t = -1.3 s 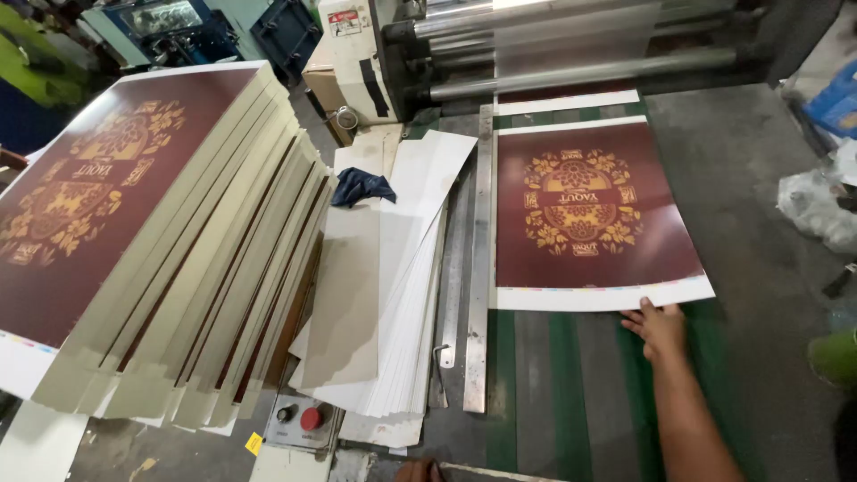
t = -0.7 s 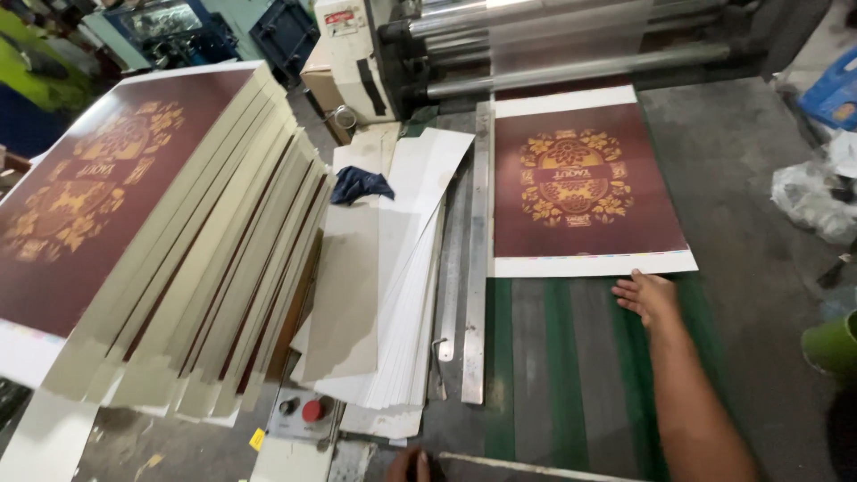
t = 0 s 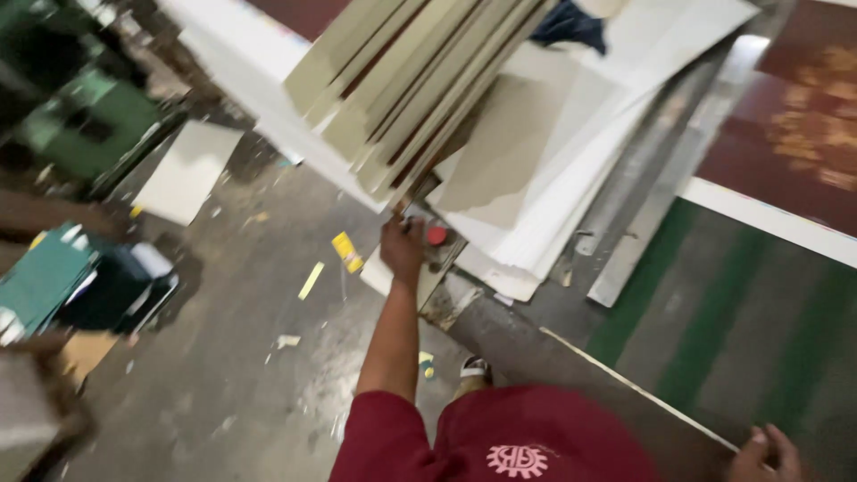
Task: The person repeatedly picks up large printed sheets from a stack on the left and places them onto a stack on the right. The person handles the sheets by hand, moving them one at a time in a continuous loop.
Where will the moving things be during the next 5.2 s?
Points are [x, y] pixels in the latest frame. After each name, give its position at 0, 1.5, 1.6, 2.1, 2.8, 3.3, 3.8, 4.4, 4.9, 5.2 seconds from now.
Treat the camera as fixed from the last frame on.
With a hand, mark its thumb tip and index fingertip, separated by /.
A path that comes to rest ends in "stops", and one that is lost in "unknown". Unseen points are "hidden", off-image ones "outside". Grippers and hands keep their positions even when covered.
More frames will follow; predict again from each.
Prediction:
maroon and gold printed sheet: [288, 20] [288, 20] [288, 20] [288, 20] [288, 20] [288, 20] outside outside [670, 144] [844, 269]
left hand: [418, 218]/[400, 212] [429, 231]/[419, 228] [428, 230]/[419, 229] [430, 231]/[409, 228] [427, 228]/[416, 228] [289, 118]/[242, 83] [344, 91]/[305, 46] [526, 180]/[528, 184] [731, 404]/[733, 354] [421, 139]/[405, 115]
right hand: [763, 438]/[767, 433] [752, 459]/[753, 454] [754, 459]/[756, 453] [755, 459]/[756, 454] [759, 457]/[759, 456] [744, 446]/[745, 446] [729, 429]/[730, 427] [594, 333]/[604, 294] [689, 370]/[691, 363] [810, 464]/[826, 460]

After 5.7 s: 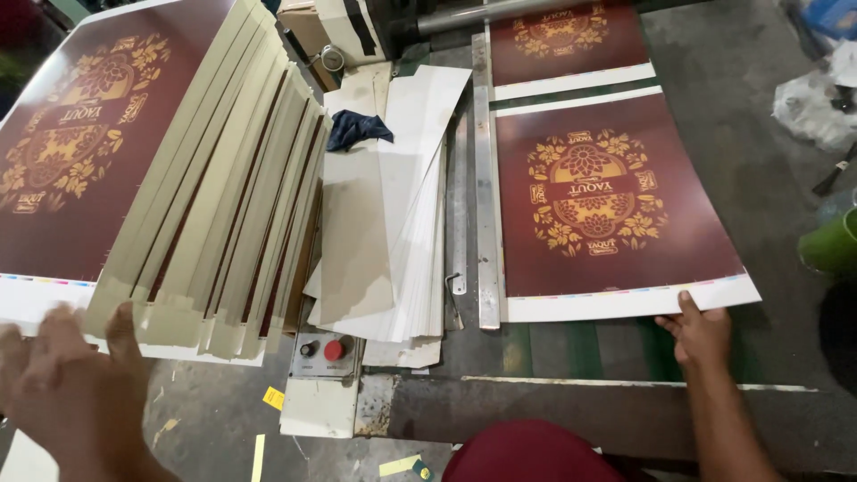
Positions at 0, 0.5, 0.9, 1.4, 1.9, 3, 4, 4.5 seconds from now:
maroon and gold printed sheet: [595, 191] [592, 156] [544, 68] stops
maroon and gold printed sheet: [83, 123] [83, 123] [88, 134] [356, 208] [526, 220] [585, 240] [595, 235] [573, 217]
left hand: [131, 311]/[68, 314] [88, 297]/[77, 309] [157, 264]/[154, 282] [543, 288]/[529, 296] [348, 302]/[346, 302] [316, 334]/[300, 343] stops
right hand: [683, 292]/[687, 285] [674, 266]/[672, 263] [624, 301]/[623, 289] [511, 331]/[509, 311] [650, 339]/[651, 333] [723, 379]/[725, 373] [730, 389]/[735, 375] [703, 363]/[702, 356]

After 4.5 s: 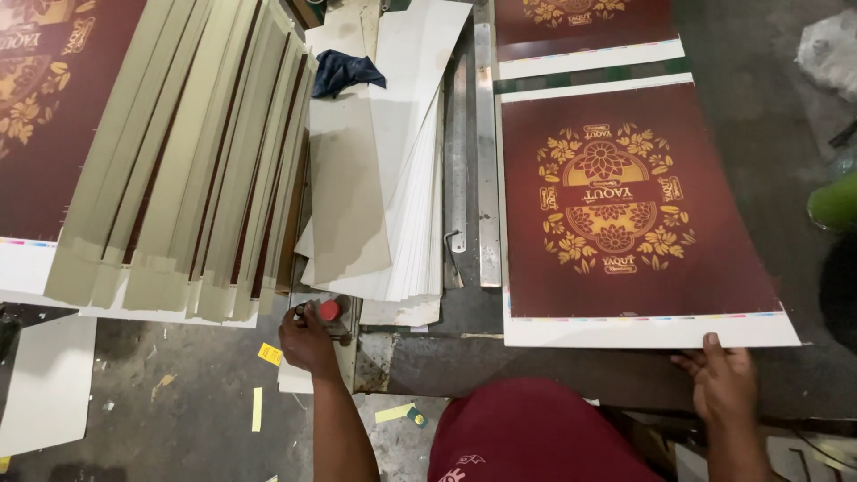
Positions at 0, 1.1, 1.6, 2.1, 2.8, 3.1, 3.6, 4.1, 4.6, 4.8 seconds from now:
maroon and gold printed sheet: [611, 195] [670, 112] stops
maroon and gold printed sheet: [34, 60] [34, 60] [24, 79] [188, 151] [505, 156] [615, 178] [624, 191] [620, 177] [552, 55] [552, 55]
maroon and gold printed sheet: hidden hidden hidden [19, 1] [19, 1] [19, 1] [19, 1] outside outside [80, 149]
left hand: [309, 304]/[299, 311] [122, 289]/[31, 294] [52, 320]/[54, 316] [411, 291]/[408, 299] [449, 284]/[434, 268] [155, 298]/[142, 297] [86, 304]/outside [40, 292]/[34, 287] [61, 286]/[64, 302] [266, 278]/[268, 273]
right hand: [709, 332]/[708, 325] [664, 282]/[673, 268] [626, 298]/[619, 286] [522, 306]/[511, 286] [621, 302]/[617, 297] [698, 328]/[700, 318] [708, 325]/[713, 316] [698, 291]/[700, 283] [668, 294]/[673, 281] [606, 285]/[602, 270]

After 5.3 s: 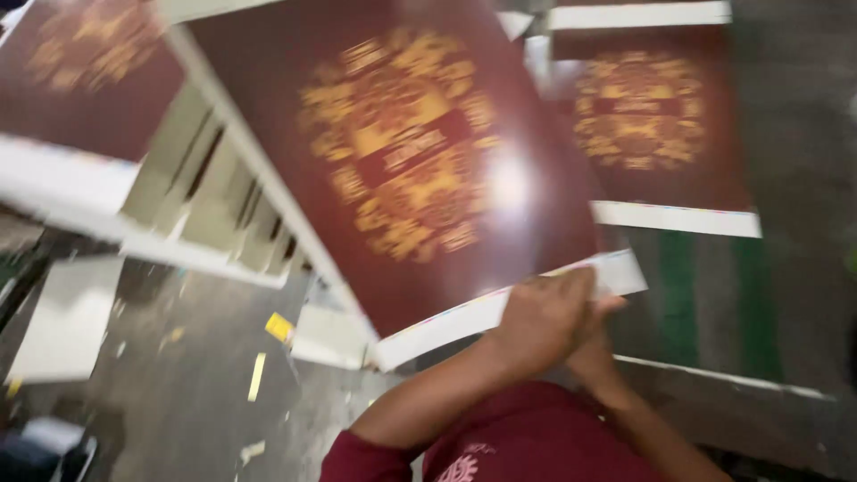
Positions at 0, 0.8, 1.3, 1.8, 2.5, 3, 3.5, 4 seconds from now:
maroon and gold printed sheet: [399, 145] [654, 205] [679, 220] [678, 210] [687, 158] [745, 112] stops
maroon and gold printed sheet: [87, 47] [87, 47] [87, 47] [87, 47] [87, 47] outside [387, 47] [500, 118]
left hand: [618, 308]/[586, 294] [340, 259]/[322, 263] [347, 264]/[335, 268] [348, 266]/[335, 266] [207, 207]/[123, 180] [150, 212]/[153, 207] [479, 240]/[478, 250] [637, 313]/[617, 278]
right hand: [551, 326]/[557, 308] [745, 376]/[744, 362] [753, 402]/[757, 392] [740, 399]/[746, 393] [715, 320]/[713, 313] [684, 348]/[681, 335] [555, 316]/[548, 293] [581, 303]/[577, 289]

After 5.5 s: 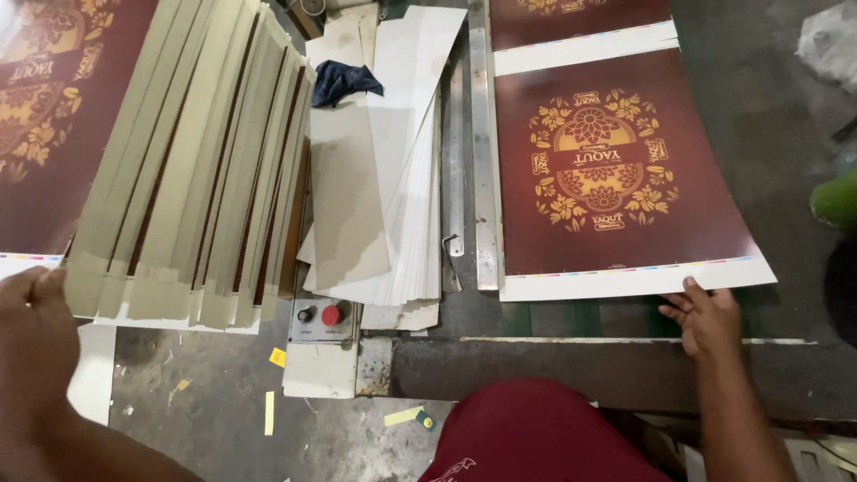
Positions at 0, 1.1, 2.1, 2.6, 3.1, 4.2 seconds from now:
maroon and gold printed sheet: [599, 161] [583, 49] [583, 49] [583, 49] [583, 49] hidden
maroon and gold printed sheet: [40, 78] [391, 148] [628, 198] [609, 191] [596, 154] [582, 80]
maroon and gold printed sheet: hidden [42, 66] [42, 66] [45, 136] [95, 116] [488, 171]
left hand: [51, 278]/[64, 294] [567, 288]/[542, 254] [80, 276]/[47, 283] [70, 270]/[74, 283] [224, 272]/[227, 289] [454, 275]/[443, 260]
right hand: [687, 280]/[693, 269] [545, 290]/[550, 307] [732, 348]/[735, 343] [696, 342]/[700, 329] [674, 283]/[672, 276] [601, 297]/[597, 290]

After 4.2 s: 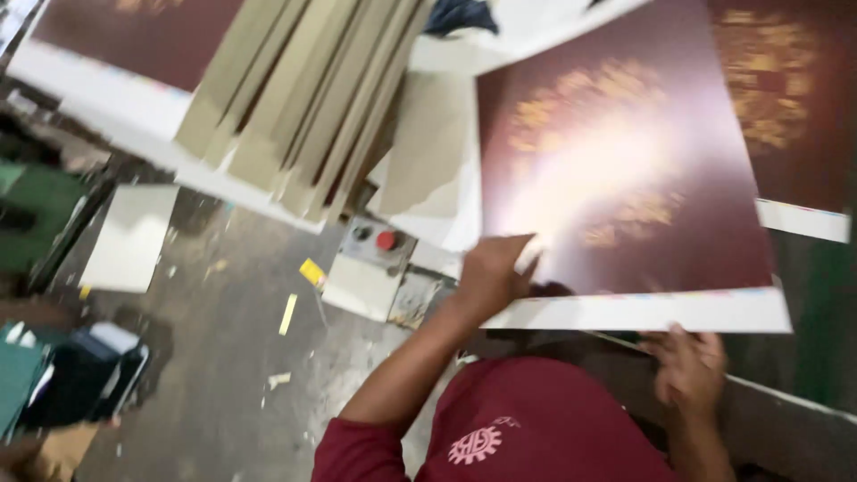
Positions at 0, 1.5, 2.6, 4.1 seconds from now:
maroon and gold printed sheet: [603, 161] [696, 202] outside outside
maroon and gold printed sheet: [141, 24] [141, 24] outside [735, 249]
left hand: [539, 256]/[534, 237] [305, 212]/[291, 207] [308, 106]/[303, 131] [210, 136]/[118, 102]
right hand: [676, 325]/[672, 316] [776, 389]/[785, 376] [676, 310]/[673, 290] [782, 427]/[799, 418]

